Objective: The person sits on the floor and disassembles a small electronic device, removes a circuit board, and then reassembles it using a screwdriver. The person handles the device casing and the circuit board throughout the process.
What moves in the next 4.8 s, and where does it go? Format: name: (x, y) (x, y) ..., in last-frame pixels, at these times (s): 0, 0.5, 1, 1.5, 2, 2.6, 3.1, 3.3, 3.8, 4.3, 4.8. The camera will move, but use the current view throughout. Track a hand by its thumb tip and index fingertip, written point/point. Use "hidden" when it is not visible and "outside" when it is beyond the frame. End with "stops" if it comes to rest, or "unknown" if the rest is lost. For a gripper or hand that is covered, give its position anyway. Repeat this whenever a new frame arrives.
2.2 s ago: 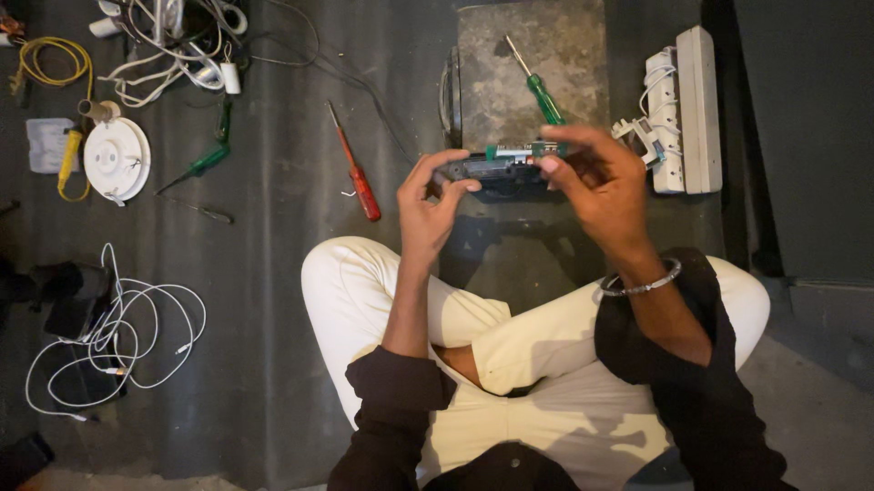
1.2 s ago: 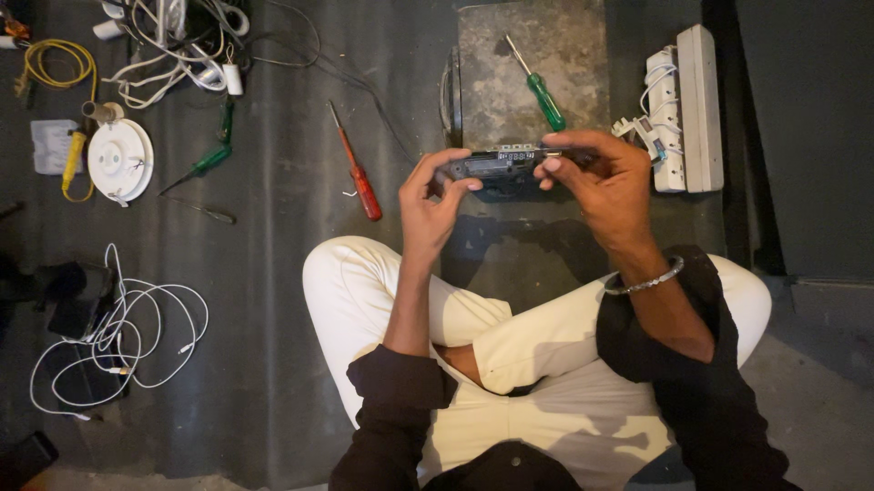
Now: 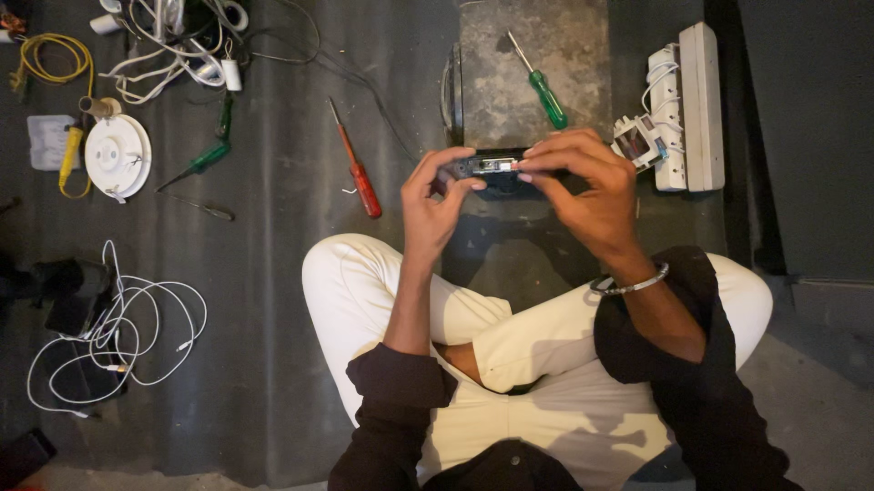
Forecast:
black plastic device casing: (497, 168) (499, 165) (502, 164) (501, 164) (501, 165) (500, 166) (500, 166) (501, 167) (500, 167) (498, 162) (485, 145)
small green circuit board: (508, 165) (534, 145) (586, 112) (578, 123) (564, 130) (569, 129) (572, 130) (570, 129) (569, 141) (577, 173) (574, 179)
left hand: (483, 182)/(470, 154) (484, 182)/(471, 153) (485, 183)/(470, 153) (482, 181)/(469, 153) (484, 182)/(469, 152) (482, 182)/(468, 153) (483, 182)/(469, 152) (483, 183)/(469, 152) (483, 184)/(469, 154) (484, 179)/(469, 152) (466, 165)/(449, 142)
right hand: (526, 175)/(525, 161) (544, 163)/(556, 144) (569, 140)/(594, 105) (560, 148)/(594, 110) (561, 146)/(572, 111) (564, 146)/(575, 112) (565, 152)/(571, 107) (564, 154)/(582, 114) (553, 158)/(576, 102) (572, 145)/(579, 128) (600, 123)/(549, 141)

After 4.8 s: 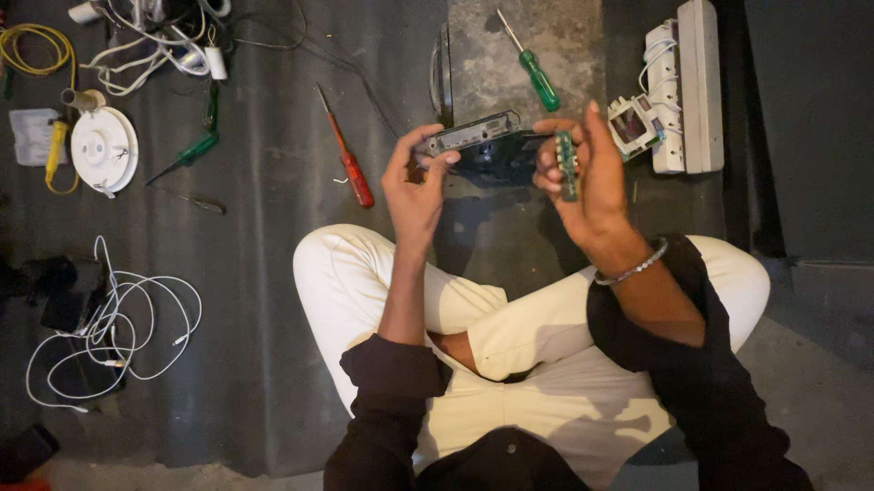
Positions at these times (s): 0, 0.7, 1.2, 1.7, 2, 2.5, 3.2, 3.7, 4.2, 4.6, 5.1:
black plastic device casing: (475, 132) (471, 140) (477, 142) (479, 143) (478, 144) (481, 147) (484, 151) stops
small green circuit board: (567, 165) (541, 132) (557, 104) (560, 103) (550, 115) (547, 113) (529, 125) (514, 128) (488, 152) stops
left hand: (456, 154)/(438, 130) (460, 159)/(443, 134) (466, 162)/(449, 136) (467, 162)/(449, 136) (468, 162)/(450, 136) (473, 166)/(453, 137) (475, 168)/(458, 139) stops
right hand: (592, 107)/(540, 127) (564, 127)/(570, 114) (577, 116)/(581, 112) (573, 119)/(552, 98) (548, 132)/(541, 113) (549, 129)/(545, 111) (544, 141)/(537, 114) (516, 165)/(521, 131) (513, 162)/(502, 139) stops

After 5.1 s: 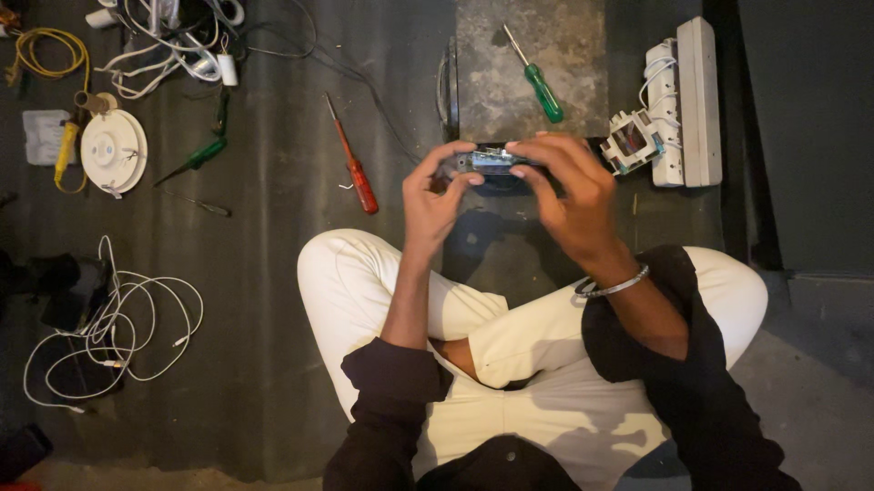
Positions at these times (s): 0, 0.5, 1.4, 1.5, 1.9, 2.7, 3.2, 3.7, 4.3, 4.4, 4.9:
right hand: (519, 169)/(515, 145) (518, 174)/(508, 152) (508, 168)/(533, 126) (507, 169)/(529, 140) (512, 172)/(524, 155) (510, 172)/(528, 158) (518, 169)/(524, 157) (517, 169)/(525, 158) (515, 171)/(524, 158) (515, 171)/(526, 157) (515, 171)/(517, 153)

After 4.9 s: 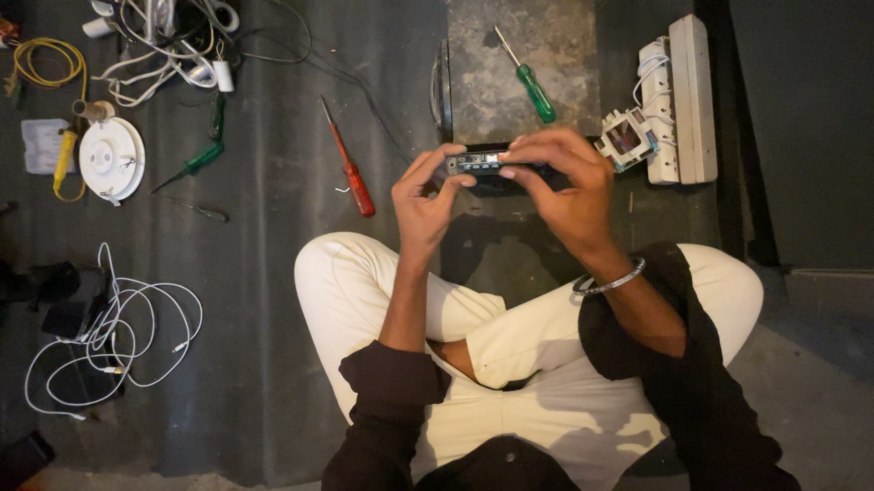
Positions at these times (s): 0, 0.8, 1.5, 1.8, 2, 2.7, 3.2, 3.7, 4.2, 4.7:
black plastic device casing: (488, 162) (493, 164) (489, 160) (491, 160) (491, 161) (469, 161) (453, 155) (418, 146) (400, 157) (418, 160)
small green circuit board: (486, 161) (490, 167) (489, 162) (491, 162) (491, 163) (469, 161) (451, 155) (416, 146) (399, 157) (417, 160)
left hand: (471, 175)/(461, 149) (461, 174)/(458, 148) (464, 170)/(458, 147) (471, 174)/(462, 148) (471, 173)/(463, 149) (472, 168)/(470, 150) (458, 159)/(453, 141) (423, 150)/(412, 133) (404, 158)/(396, 142) (421, 160)/(412, 144)
right hand: (509, 171)/(509, 153) (512, 186)/(487, 169) (504, 173)/(506, 137) (509, 170)/(508, 145) (510, 170)/(508, 146) (497, 182)/(508, 131) (506, 165)/(502, 144) (466, 179)/(466, 166) (456, 202)/(460, 197) (455, 205)/(459, 196)

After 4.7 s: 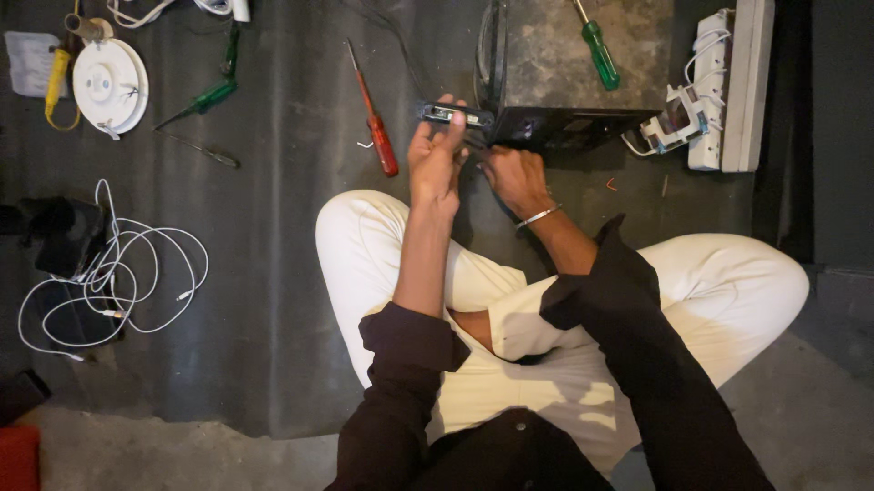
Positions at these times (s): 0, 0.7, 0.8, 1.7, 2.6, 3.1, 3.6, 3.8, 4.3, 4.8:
black plastic device casing: (455, 116) (472, 112) (481, 112) (510, 114) stops
small green circuit board: (453, 116) (472, 112) (481, 112) (510, 114) stops
left hand: (460, 116)/(449, 98) (473, 113)/(467, 91) (483, 113)/(474, 90) (519, 118)/(504, 87) (522, 119)/(505, 88) stops
right hand: (482, 169)/(487, 160) (522, 158)/(521, 139) (539, 137)/(538, 121) (563, 129)/(563, 112) (558, 133)/(558, 118) (558, 131)/(559, 116) (559, 131)/(561, 115) (560, 132)/(561, 115) (565, 128)/(564, 111) (565, 127)/(566, 110)

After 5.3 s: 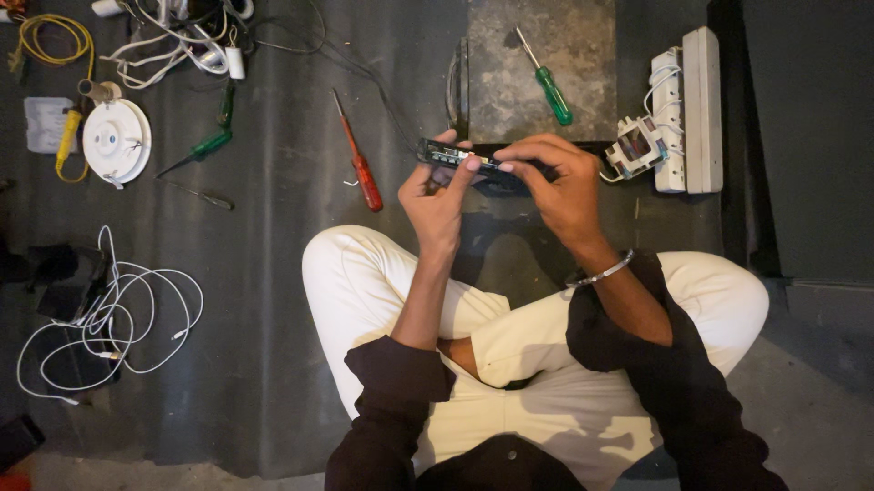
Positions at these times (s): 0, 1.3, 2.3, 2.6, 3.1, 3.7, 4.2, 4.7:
green-handled screwdriver: (545, 78) (545, 78) (545, 78) (545, 78) (545, 78) (538, 85) (538, 107) (538, 133)
right hand: (506, 164)/(503, 151) (495, 173)/(497, 148) (497, 172)/(498, 154) (497, 170)/(506, 158) (494, 177)/(508, 148) (526, 174)/(541, 119) (550, 143)/(543, 121) (537, 144)/(552, 115)

